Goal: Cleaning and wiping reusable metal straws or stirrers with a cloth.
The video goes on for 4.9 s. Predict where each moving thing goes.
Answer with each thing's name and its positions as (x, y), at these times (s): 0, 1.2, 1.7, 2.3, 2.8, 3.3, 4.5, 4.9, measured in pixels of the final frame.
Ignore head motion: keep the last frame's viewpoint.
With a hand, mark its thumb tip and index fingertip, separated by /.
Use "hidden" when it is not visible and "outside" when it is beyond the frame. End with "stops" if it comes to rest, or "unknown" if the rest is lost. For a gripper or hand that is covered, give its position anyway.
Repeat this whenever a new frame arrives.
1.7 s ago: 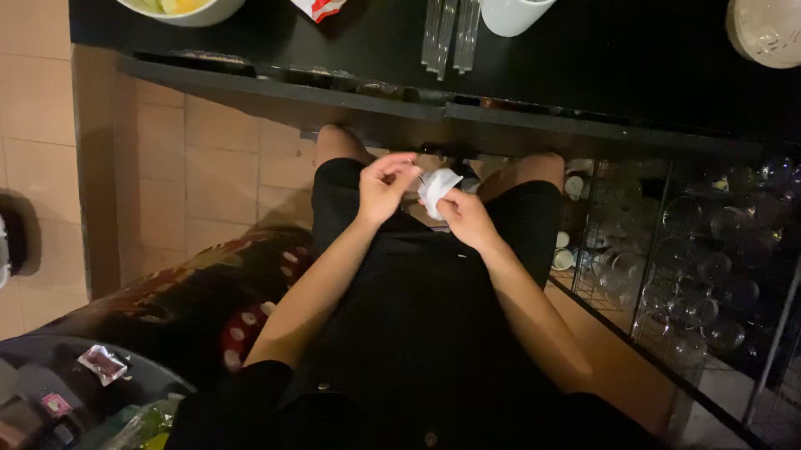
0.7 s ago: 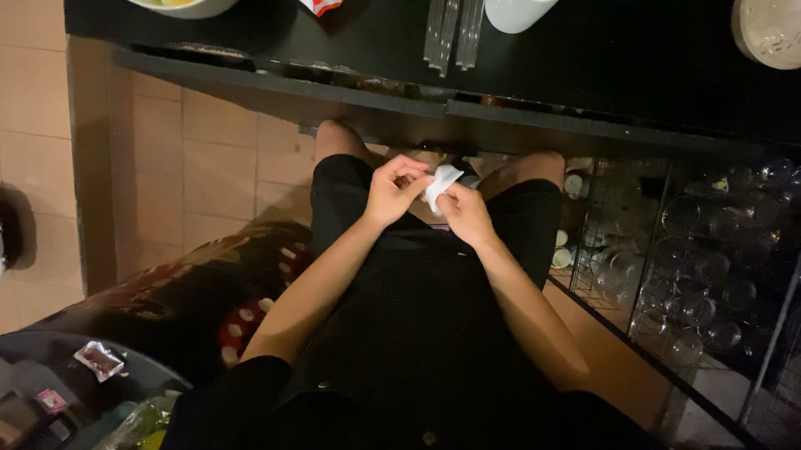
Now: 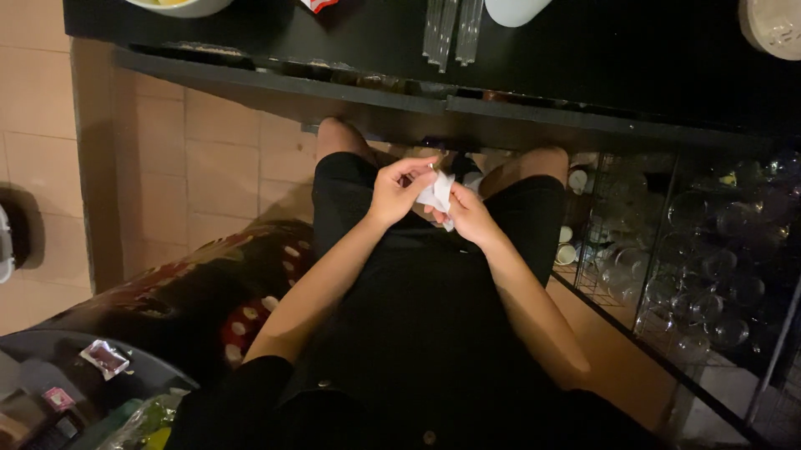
white wet wipe: (437, 193) (470, 170) (496, 164) (502, 169) (461, 173) (510, 163) (437, 201) (482, 192)
clear glass straw: (433, 170) (483, 164) (469, 173) (474, 172) (484, 161) (480, 167) (420, 174) outside
left hand: (431, 176)/(435, 161) (437, 185)/(441, 180) (440, 189)/(444, 184) (441, 184)/(445, 173) (436, 181)/(441, 182) (438, 183)/(438, 185) (406, 150)/(405, 131) (375, 54)/(381, 54)
right hand: (440, 194)/(428, 203) (464, 179)/(463, 172) (491, 161)/(485, 156) (512, 161)/(508, 154) (461, 176)/(456, 174) (517, 160)/(515, 153) (447, 200)/(433, 193) (491, 194)/(478, 183)

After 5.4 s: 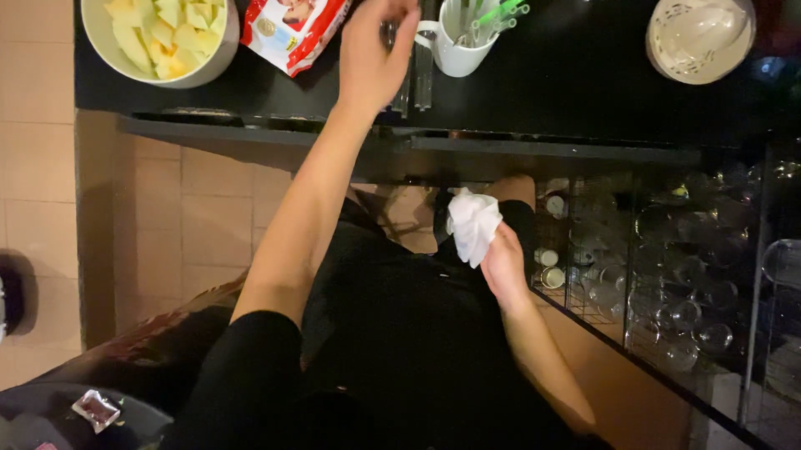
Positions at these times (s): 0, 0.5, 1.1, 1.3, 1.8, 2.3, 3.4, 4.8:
white wet wipe: (473, 224) (468, 224) (450, 203) (468, 207) (438, 215) (438, 213) (461, 208) (435, 208)
clear glass straw: hidden hidden (426, 225) (445, 218) (452, 205) (452, 197) (465, 207) (464, 195)
left hand: (413, 16)/(408, 4) outside (413, 235)/(412, 231) (421, 235)/(417, 231) (418, 229)/(419, 224) (422, 232)/(421, 222) (419, 225)/(425, 226) (423, 227)/(421, 220)
right hand: (487, 220)/(473, 207) (480, 219)/(463, 205) (450, 208)/(446, 196) (472, 200)/(469, 196) (429, 220)/(421, 212) (437, 220)/(431, 219) (454, 208)/(447, 201) (434, 211)/(421, 207)

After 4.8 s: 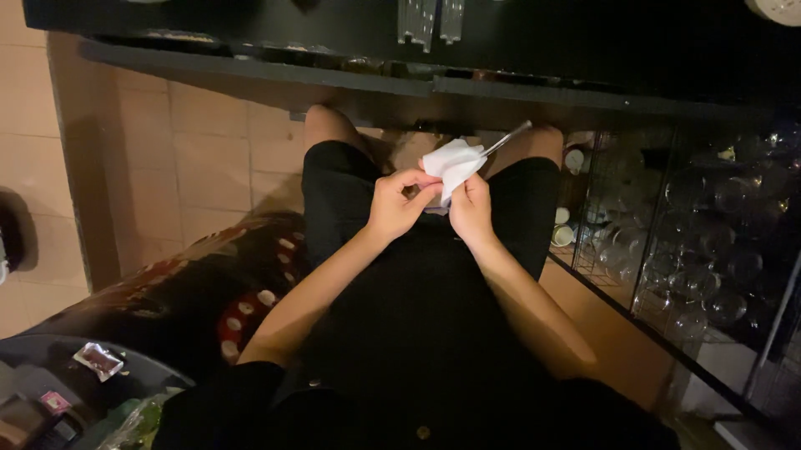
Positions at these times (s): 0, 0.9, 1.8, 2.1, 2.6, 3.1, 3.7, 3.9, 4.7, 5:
white wet wipe: (453, 165) (508, 174) (490, 172) (478, 165) (494, 166) (452, 167) (452, 165) (446, 175) (432, 191) (428, 194)
clear glass straw: (487, 151) outside hidden hidden hidden hidden hidden hidden hidden hidden
clear glass straw: hidden hidden hidden (480, 122) (467, 173) (472, 153) (464, 149) (431, 172) (416, 170) (419, 174)
left hand: (438, 187)/(437, 179) (375, 23)/(358, 31) unknown
right hand: (451, 169)/(436, 163) (519, 175)/(504, 154) (503, 172)/(488, 159) (494, 165)/(475, 145) (501, 152)/(492, 148) (448, 177)/(443, 172) (458, 167)/(450, 164) (447, 182)/(437, 179) (441, 190)/(427, 191) (433, 193)/(420, 199)

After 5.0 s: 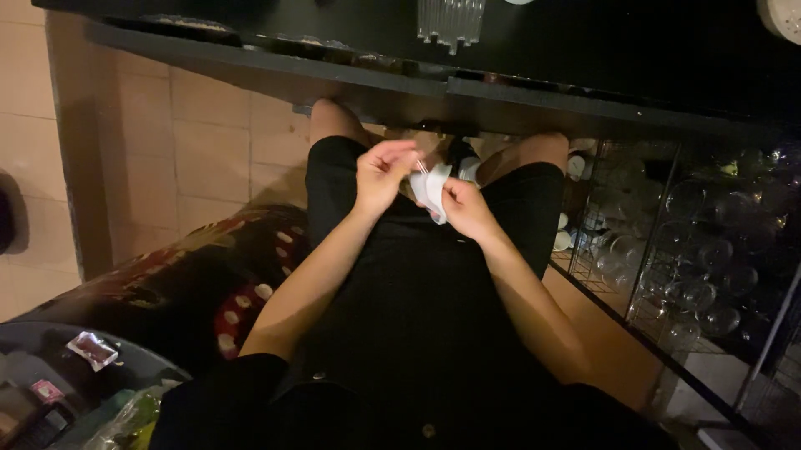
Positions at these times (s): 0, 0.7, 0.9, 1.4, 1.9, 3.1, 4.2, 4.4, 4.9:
white wet wipe: (431, 190) (432, 190) (432, 193) (453, 188) (485, 179) (493, 163) (461, 161) (498, 155) (451, 171)
clear glass straw: (423, 169) (433, 180) (438, 173) (381, 97) outside hidden hidden hidden hidden
clear glass straw: hidden hidden hidden hidden hidden (495, 119) (472, 157) (467, 171) (449, 152)
left hand: (411, 156)/(412, 143) (421, 164)/(422, 150) (424, 170)/(426, 157) (321, 102)/(318, 97) (386, 47)/(389, 42) (423, 130)/(409, 133) (438, 189)/(431, 184) (438, 190)/(431, 186) (437, 196)/(429, 190)
right hand: (436, 189)/(423, 194) (435, 190)/(422, 198) (436, 183)/(423, 193) (455, 189)/(440, 190) (498, 177)/(480, 164) (514, 165)/(493, 141) (452, 167)/(448, 160) (502, 151)/(497, 142) (452, 174)/(443, 167)

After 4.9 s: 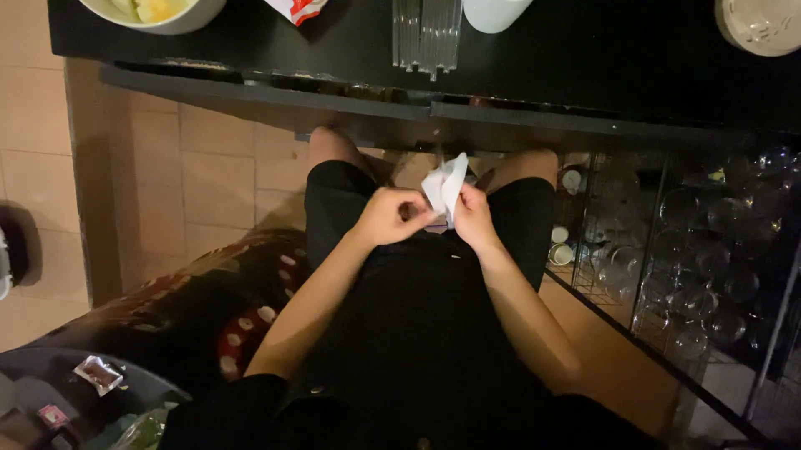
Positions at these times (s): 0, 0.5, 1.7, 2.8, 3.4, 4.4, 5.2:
white wet wipe: (444, 186) (442, 204) (484, 193) (490, 181) (484, 172) (422, 195) (423, 205)
clear glass straw: (441, 169) (321, 110) hidden hidden hidden hidden hidden
clear glass straw: hidden hidden hidden (463, 186) (467, 176) (408, 174) (421, 179)
left hand: (430, 211)/(423, 206) (331, 110)/(334, 103) outside (438, 199)/(435, 198) (433, 193)/(432, 189) (401, 166)/(405, 156) (409, 178)/(411, 166)
right hand: (445, 189)/(437, 183) (446, 207)/(435, 206) (498, 193)/(482, 183) (502, 167)/(492, 160) (473, 172)/(466, 165) (433, 205)/(422, 206) (436, 205)/(427, 214)

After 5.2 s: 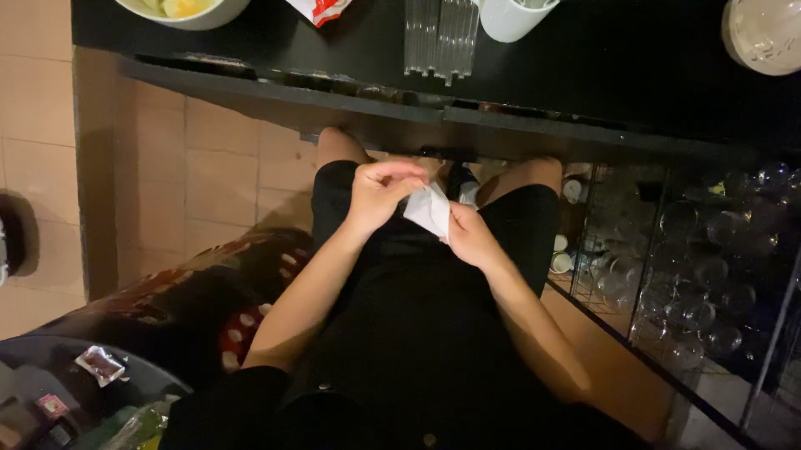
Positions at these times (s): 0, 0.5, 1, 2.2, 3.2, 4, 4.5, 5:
white wet wipe: (428, 209) (434, 209) (475, 201) (504, 205) (507, 181) (508, 183) (481, 193) (493, 190)
clear glass straw: (427, 184) (435, 190) (345, 28) (390, 48) stops
left hand: (417, 182)/(418, 170) (426, 194)/(427, 185) (340, 84)/(331, 82) unknown
right hand: (442, 210)/(431, 218) (438, 208)/(426, 216) (484, 197)/(467, 194) (517, 204)/(500, 193) (503, 178)/(502, 169) (514, 177)/(508, 168) (478, 189)/(469, 181) (492, 188)/(486, 175)

